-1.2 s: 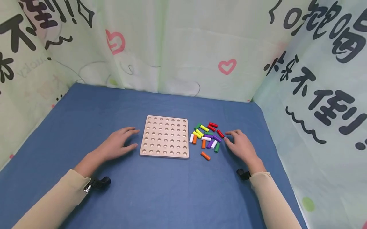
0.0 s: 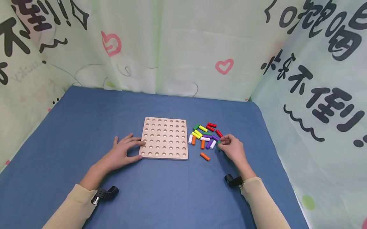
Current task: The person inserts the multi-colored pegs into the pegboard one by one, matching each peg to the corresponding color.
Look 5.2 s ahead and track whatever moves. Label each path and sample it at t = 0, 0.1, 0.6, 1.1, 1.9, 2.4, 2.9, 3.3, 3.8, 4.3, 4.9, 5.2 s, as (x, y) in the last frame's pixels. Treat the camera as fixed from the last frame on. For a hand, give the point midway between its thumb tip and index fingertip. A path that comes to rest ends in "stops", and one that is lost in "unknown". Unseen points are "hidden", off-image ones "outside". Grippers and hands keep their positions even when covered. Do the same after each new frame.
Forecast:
green peg: (218, 142) (219, 140) (208, 133) (199, 125) (185, 121) stops
right hand: (224, 142) (223, 140) (215, 133) (204, 124) (194, 119) (192, 118) (189, 119) (192, 117) (203, 121) (211, 128) (210, 133) (208, 130)

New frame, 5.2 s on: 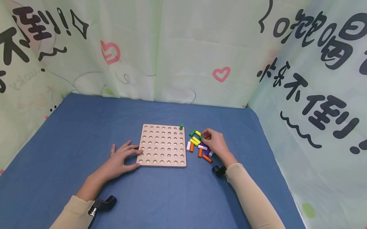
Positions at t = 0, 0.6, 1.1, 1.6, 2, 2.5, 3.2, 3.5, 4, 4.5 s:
green peg: (201, 137) (202, 132) (194, 126) (182, 125) (177, 126) stops
right hand: (206, 137) (205, 132) (197, 126) (187, 123) (185, 123) (183, 124) (182, 125) (182, 126) (183, 124) (193, 125)

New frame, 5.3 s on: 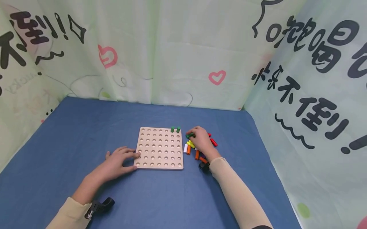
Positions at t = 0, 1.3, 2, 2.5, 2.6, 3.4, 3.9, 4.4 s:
green peg: (189, 135) (189, 136) (188, 139) (187, 135) (186, 133) (174, 129) (168, 129) (167, 130)
right hand: (193, 135) (191, 137) (193, 139) (190, 136) (189, 134) (182, 129) (177, 127) (175, 128)

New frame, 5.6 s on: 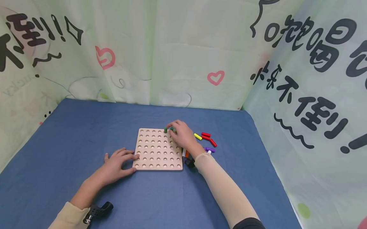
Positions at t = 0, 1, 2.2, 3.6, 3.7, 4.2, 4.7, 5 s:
red peg: (206, 135) hidden (201, 129) (181, 133) (179, 134) stops
right hand: (173, 129) (205, 130) (204, 130) (188, 130) (187, 131) (186, 132) stops

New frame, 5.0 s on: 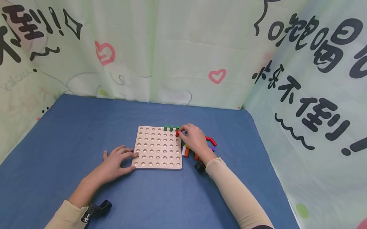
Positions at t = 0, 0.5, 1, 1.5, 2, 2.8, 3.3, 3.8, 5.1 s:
red peg: hidden hidden (202, 136) (204, 137) (204, 135) (201, 134) (199, 132) (192, 135) (172, 133)
right hand: (184, 132) (193, 132) (202, 135) (207, 136) (208, 135) (204, 134) (201, 133) (198, 132) (180, 129)

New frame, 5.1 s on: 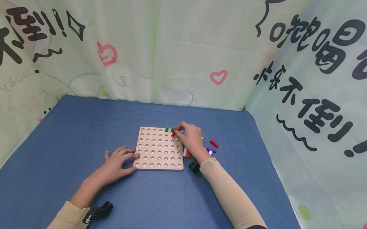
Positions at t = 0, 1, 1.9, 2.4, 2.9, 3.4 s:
right hand: (181, 130) (180, 132) (200, 134) (212, 140) (217, 141) (215, 139)

